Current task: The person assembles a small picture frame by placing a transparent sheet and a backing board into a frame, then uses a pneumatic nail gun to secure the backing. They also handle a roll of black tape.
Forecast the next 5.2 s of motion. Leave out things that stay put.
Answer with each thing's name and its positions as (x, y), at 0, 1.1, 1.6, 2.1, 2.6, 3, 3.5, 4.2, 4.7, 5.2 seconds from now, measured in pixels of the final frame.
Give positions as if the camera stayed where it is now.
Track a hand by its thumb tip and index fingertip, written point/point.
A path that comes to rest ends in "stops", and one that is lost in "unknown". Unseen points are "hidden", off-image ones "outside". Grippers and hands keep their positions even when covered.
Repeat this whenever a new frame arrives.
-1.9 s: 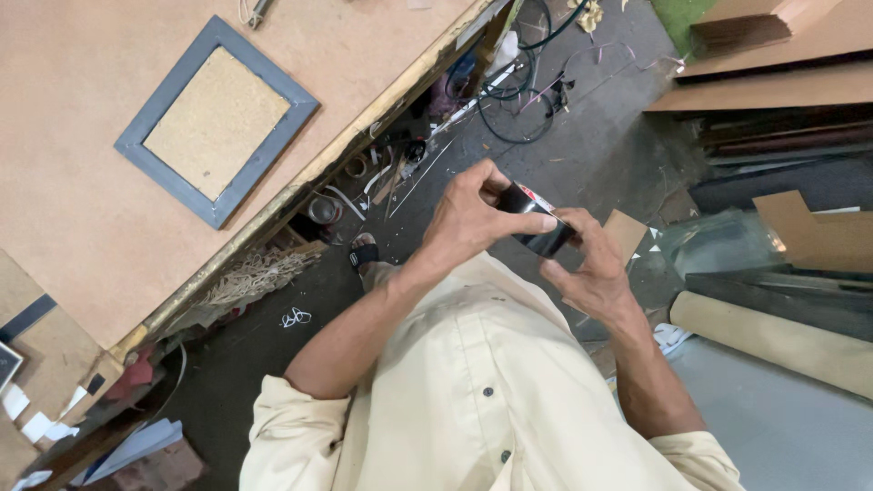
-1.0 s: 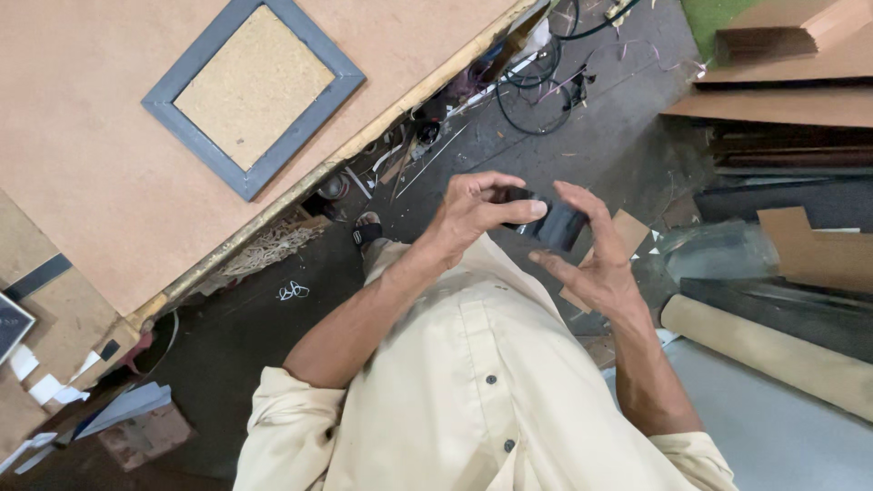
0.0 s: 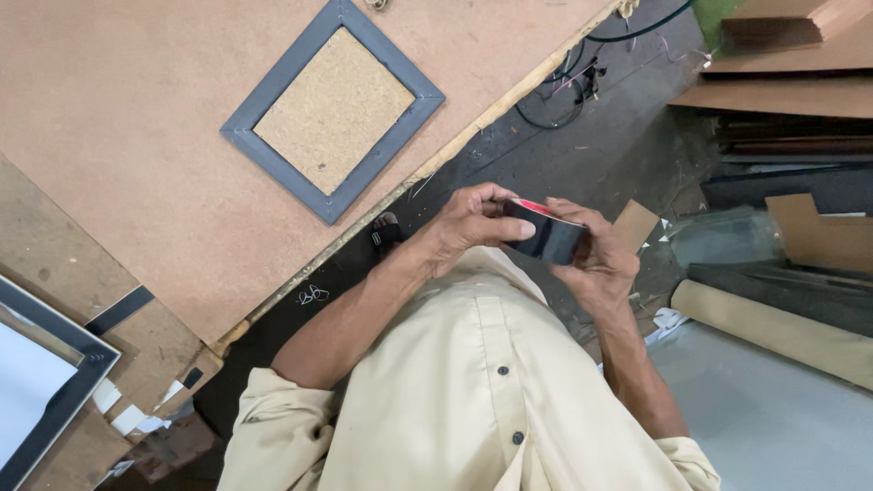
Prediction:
roll of black tape: (544, 232) (522, 211) (514, 234) (526, 249) (519, 235) (523, 240) (518, 222) (528, 213) (569, 235) (686, 261)
left hand: (524, 231)/(521, 209) (528, 258)/(518, 228) (521, 248)/(484, 212) (509, 242)/(486, 225) (516, 243)/(498, 211) (503, 235)/(496, 214) (514, 237)/(478, 186) (524, 243)/(496, 207) (573, 272)/(574, 197) (680, 296)/(716, 246)
right hand: (541, 259)/(561, 218) (515, 262)/(539, 228) (522, 277)/(537, 235) (532, 284)/(544, 240) (533, 275)/(540, 225) (535, 267)/(542, 229) (519, 258)/(539, 218) (515, 251)/(548, 230) (545, 263)/(573, 241) (625, 273)/(662, 267)

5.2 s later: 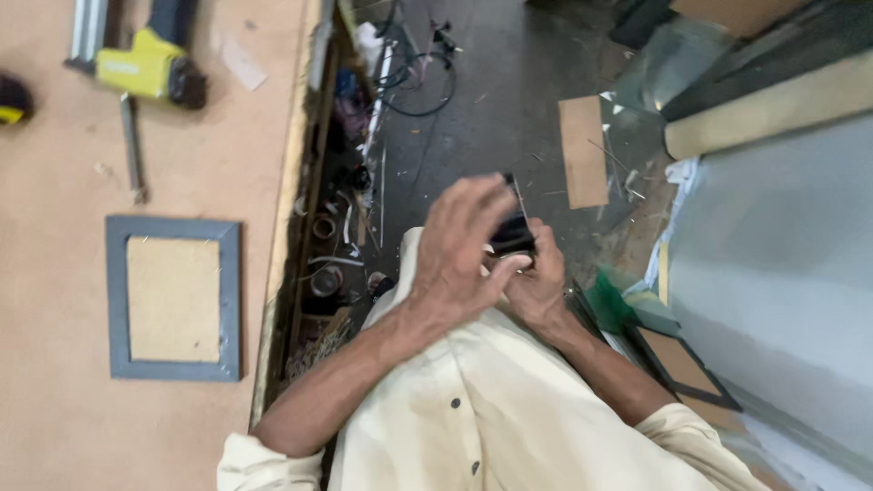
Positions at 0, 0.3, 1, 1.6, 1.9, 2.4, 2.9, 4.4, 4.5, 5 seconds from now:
roll of black tape: (510, 221) (552, 209) (622, 182) (561, 199) (562, 225) (500, 242) (446, 291) (392, 276) (392, 275) (408, 304)
left hand: (518, 262)/(503, 206) (565, 245)/(543, 165) (646, 196)/(636, 137) (583, 216)/(538, 186) (550, 219)/(523, 214) (488, 225)/(488, 229) (424, 261)/(432, 276) (378, 265)/(409, 245) (385, 264)/(412, 247) (404, 320)/(386, 258)
right hand: (480, 259)/(506, 233) (532, 253)/(554, 209) (594, 223)/(612, 181) (574, 242)/(581, 215) (578, 254)/(581, 231) (535, 275)/(533, 218) (468, 314)/(448, 274) (405, 319)/(392, 285) (405, 314)/(394, 278) (423, 319)/(409, 274)

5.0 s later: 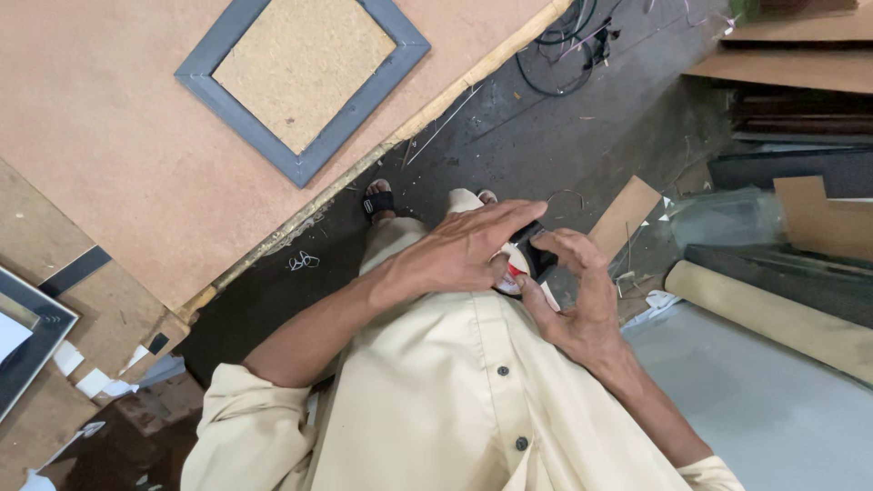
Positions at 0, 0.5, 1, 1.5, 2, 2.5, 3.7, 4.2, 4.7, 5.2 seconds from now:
roll of black tape: (522, 256) (517, 239) (521, 247) (520, 245) (533, 244) (560, 211) (635, 228) (767, 249) outside outside
left hand: (498, 266)/(534, 202) (489, 226)/(514, 191) (492, 232)/(518, 196) (496, 233)/(516, 200) (510, 235)/(535, 196) (557, 248)/(570, 187) (606, 256)/(640, 220) (777, 287)/(842, 267) outside outside
right hand: (524, 279)/(564, 233) (527, 283)/(563, 240) (524, 291)/(549, 246) (523, 289)/(545, 251) (518, 290)/(558, 233) (530, 263)/(557, 232) (600, 260)/(644, 242) (670, 273)/(724, 252) (796, 244)/outside (851, 130)/outside

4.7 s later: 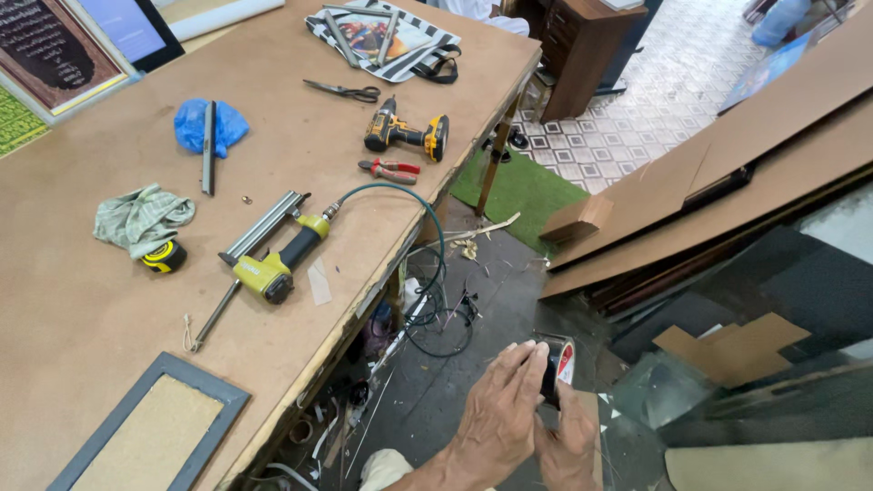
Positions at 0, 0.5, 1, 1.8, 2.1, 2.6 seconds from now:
roll of black tape: (552, 371) (518, 274) (495, 229) (510, 217) (540, 145) (496, 188)
left hand: (538, 398)/(540, 347) (499, 296)/(501, 261) (478, 240)/(473, 201) (498, 221)/(513, 188) (537, 173)/(529, 136) (513, 194)/(492, 177)
right hand: (530, 410)/(554, 374) (504, 323)/(524, 300) (479, 269)/(498, 242) (528, 253)/(520, 219) (550, 206)/(563, 170) (503, 219)/(499, 210)

